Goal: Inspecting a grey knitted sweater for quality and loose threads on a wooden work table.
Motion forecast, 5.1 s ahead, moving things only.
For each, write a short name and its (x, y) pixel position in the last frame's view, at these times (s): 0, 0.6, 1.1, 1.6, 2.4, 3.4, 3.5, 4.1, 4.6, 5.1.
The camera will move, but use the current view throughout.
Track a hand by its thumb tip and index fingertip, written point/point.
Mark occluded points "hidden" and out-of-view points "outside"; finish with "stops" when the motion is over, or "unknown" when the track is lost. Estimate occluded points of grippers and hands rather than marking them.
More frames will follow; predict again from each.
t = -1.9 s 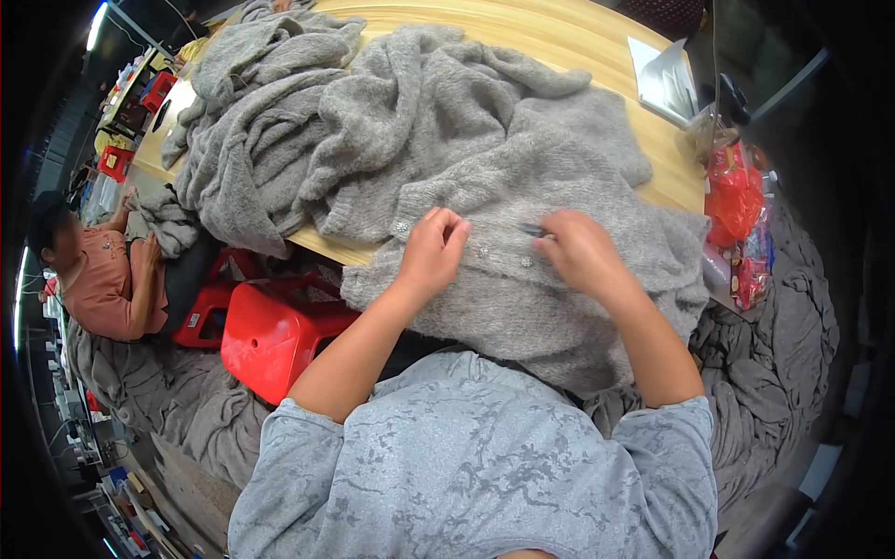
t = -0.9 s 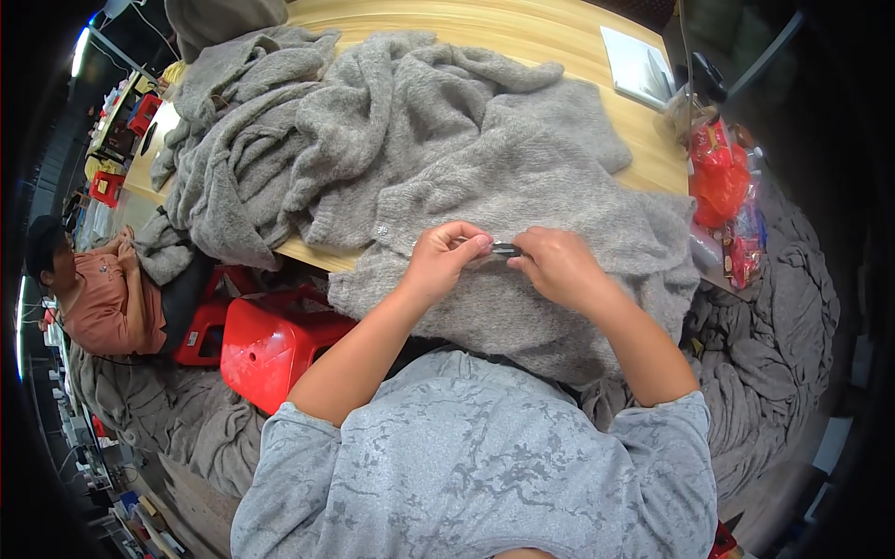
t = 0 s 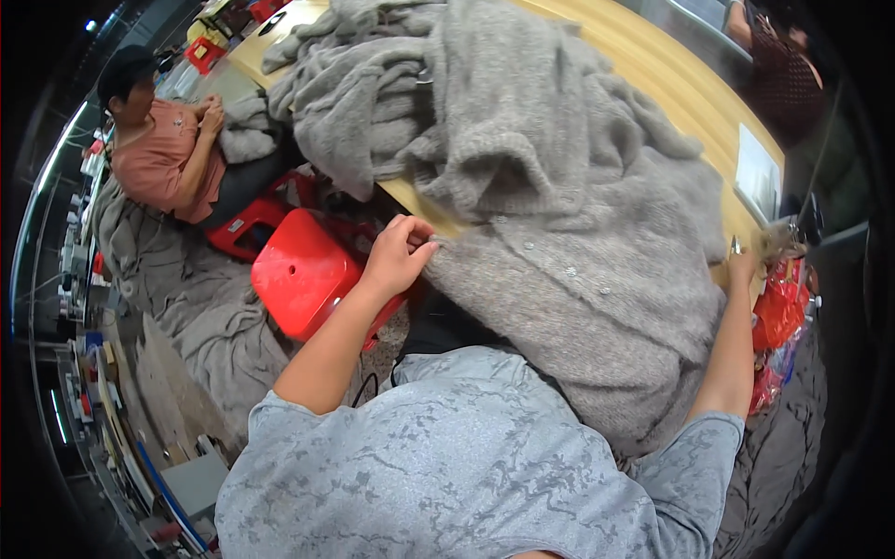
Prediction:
grey knitted button-up sweater: (601, 286) (616, 295) (612, 287) (631, 293) (635, 286) (625, 289) (626, 286) (620, 287) (612, 290) (610, 293)
left hand: (438, 250)/(435, 238) (452, 275)/(453, 272) (462, 270)/(468, 268) (468, 282)/(479, 272) (479, 262)/(484, 248) (493, 243)/(490, 244) (492, 237)/(489, 237) (488, 249)/(489, 228) (463, 234)/(466, 220) (491, 269)/(508, 257)
right hand: (737, 252)/(742, 249) (461, 296)/(468, 268) (479, 284)/(486, 285) (504, 230)/(509, 227) (492, 246)/(494, 259) (506, 238)/(508, 251) (508, 240)/(511, 253) (501, 258)/(512, 249) (480, 319)/(493, 293) (532, 324)/(541, 313)

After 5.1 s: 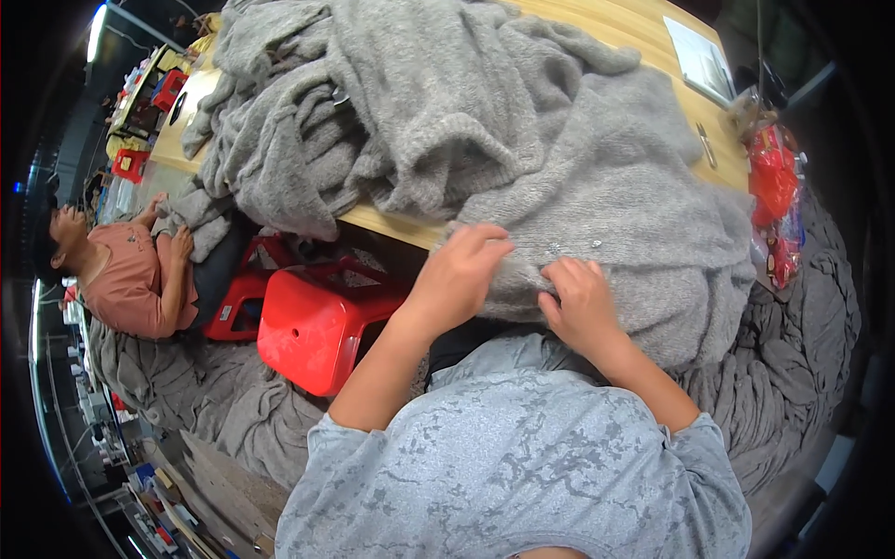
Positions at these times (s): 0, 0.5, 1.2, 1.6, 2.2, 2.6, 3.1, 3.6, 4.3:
grey knitted button-up sweater: (608, 233) (613, 230) (609, 232) (616, 227) (625, 232) (626, 231) (627, 232) (621, 225) (611, 226)
left hand: (482, 258)/(494, 240) (483, 264)/(487, 252) (484, 292)/(492, 282) (488, 285)/(498, 275) (484, 270)/(496, 250) (483, 267)/(491, 253) (484, 264)/(487, 252) (491, 258)/(495, 253) (498, 258)/(494, 260)
right hand: (544, 294)/(549, 280) (509, 275)/(511, 259) (518, 297)/(522, 287) (509, 268)/(513, 263) (499, 257)/(506, 256) (501, 271)/(508, 262) (500, 260)/(506, 259) (507, 260)/(513, 259) (507, 254)/(506, 254)

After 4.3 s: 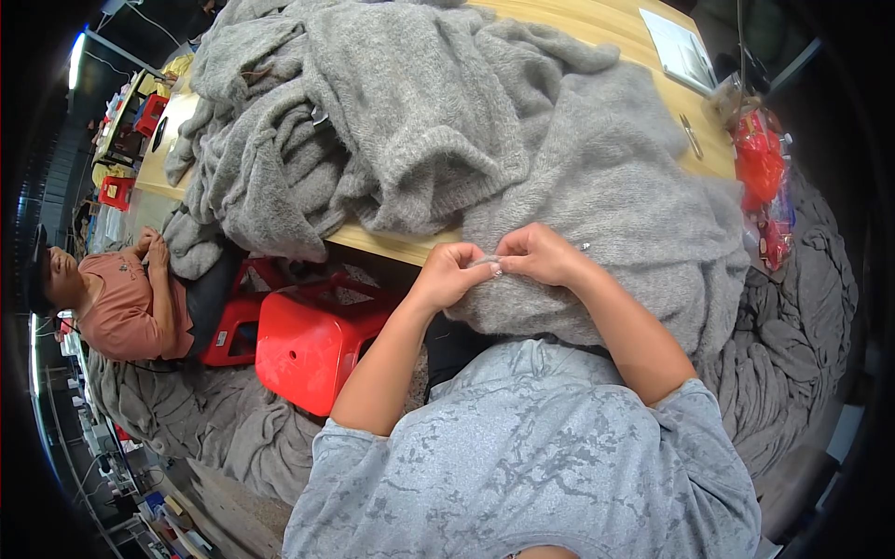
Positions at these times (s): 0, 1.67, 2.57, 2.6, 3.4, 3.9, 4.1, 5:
left hand: (492, 267)/(488, 270) (535, 295)/(539, 285) (529, 276)/(543, 257) (530, 276)/(543, 257) (531, 275)/(534, 263) (530, 276)/(532, 264) (526, 270)/(528, 259) (522, 263)/(530, 258)
right hand: (500, 263)/(500, 263) (561, 268)/(561, 262) (547, 259)/(549, 269) (547, 260)/(549, 267) (544, 277)/(549, 269) (540, 276)/(545, 269) (536, 272)/(542, 263) (536, 261)/(542, 257)

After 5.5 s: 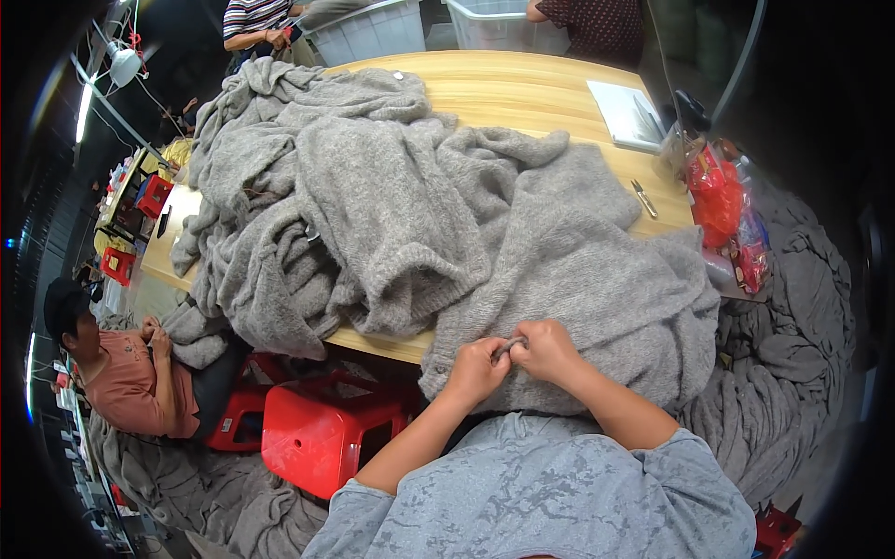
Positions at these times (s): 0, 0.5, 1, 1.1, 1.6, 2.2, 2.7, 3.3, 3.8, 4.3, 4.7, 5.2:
left hand: (506, 355)/(508, 342) (504, 356)/(501, 353) (491, 356)/(494, 361) (494, 349)/(497, 352) (497, 344)/(493, 352) (543, 354)/(542, 346) (552, 362)/(552, 361) (553, 364)/(548, 359) (534, 380)/(543, 370) (532, 378)/(540, 369) (534, 373)/(541, 355) (534, 366)/(539, 355)
right hand: (515, 346)/(520, 341) (516, 358)/(519, 350) (510, 351)/(512, 355) (506, 346)/(511, 353) (563, 377)/(574, 366) (563, 361)/(568, 350) (556, 365)/(556, 359) (557, 367)/(561, 363) (560, 355)/(558, 350) (547, 358)/(551, 360) (546, 359)/(554, 362) (549, 366)/(553, 359)

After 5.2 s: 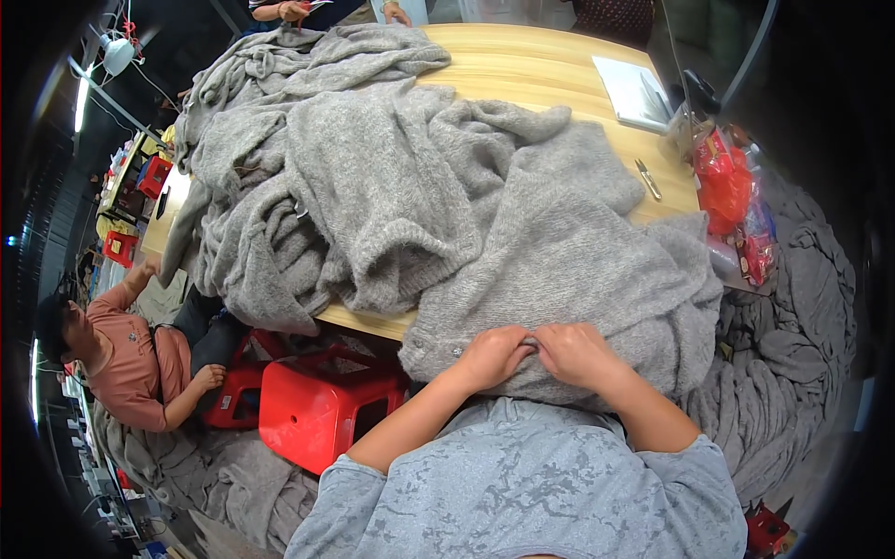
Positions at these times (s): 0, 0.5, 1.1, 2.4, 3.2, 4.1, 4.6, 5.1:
grey knitted button-up sweater: (566, 279) (569, 280) (563, 284) (563, 290) (505, 335) hidden hidden hidden
grey knitted button-up sweater: (378, 191) (378, 191) (378, 191) (378, 191) (378, 191) (378, 191) (378, 191) (427, 236)
left hand: (526, 349)/(531, 338) (526, 343)/(528, 340) (526, 341)/(528, 336) (517, 325)/(516, 331) (288, 494)/(308, 481) (438, 273)/(439, 253) (402, 258)/(392, 219) (542, 388)/(550, 365)
right hand: (541, 350)/(545, 343) (536, 343)/(541, 338) (538, 335)/(543, 334) (527, 323)/(534, 325) (499, 388)/(470, 337) unknown

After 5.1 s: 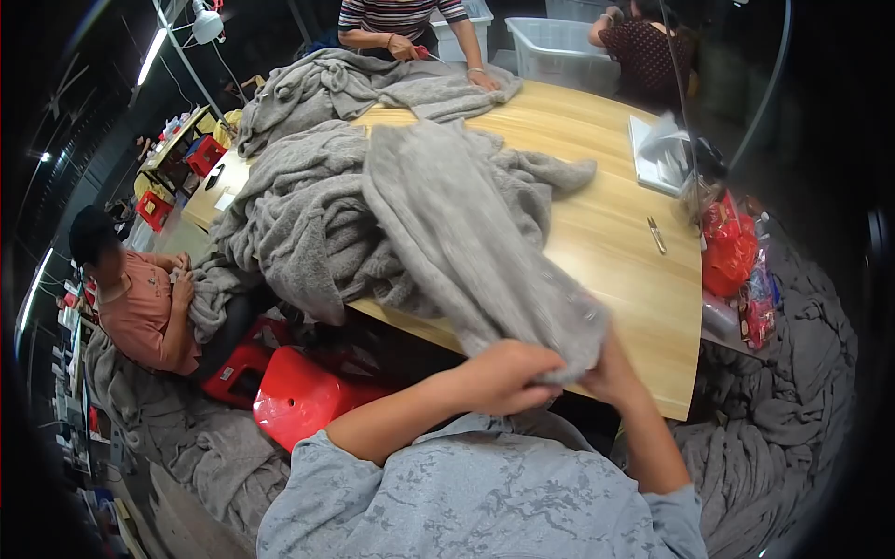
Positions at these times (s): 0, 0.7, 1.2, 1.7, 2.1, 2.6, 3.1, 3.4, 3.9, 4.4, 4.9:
grey knitted button-up sweater: (468, 245) (649, 221) (758, 201) (557, 292) (553, 296) (546, 313) (550, 313) (558, 300) (554, 315) stops
left hand: (544, 380)/(553, 361) (435, 135)/(437, 116) (666, 60)/(675, 42) (445, 341)/(458, 314) (415, 308)/(415, 306) (437, 289)/(433, 285) (487, 214)/(479, 187) (459, 224)/(460, 211) (447, 300)/(448, 285) (455, 342)/(448, 343) (457, 338)/(458, 333)
right hand: (575, 352)/(590, 301) (869, 298)/(870, 281) (739, 73)/(735, 67) (488, 372)/(484, 333) (572, 400)/(571, 382) (688, 370)/(695, 353) (588, 300)/(594, 270) (710, 293)/(703, 273) (660, 352)/(655, 326) (462, 347)/(472, 341) (480, 340)/(480, 331)

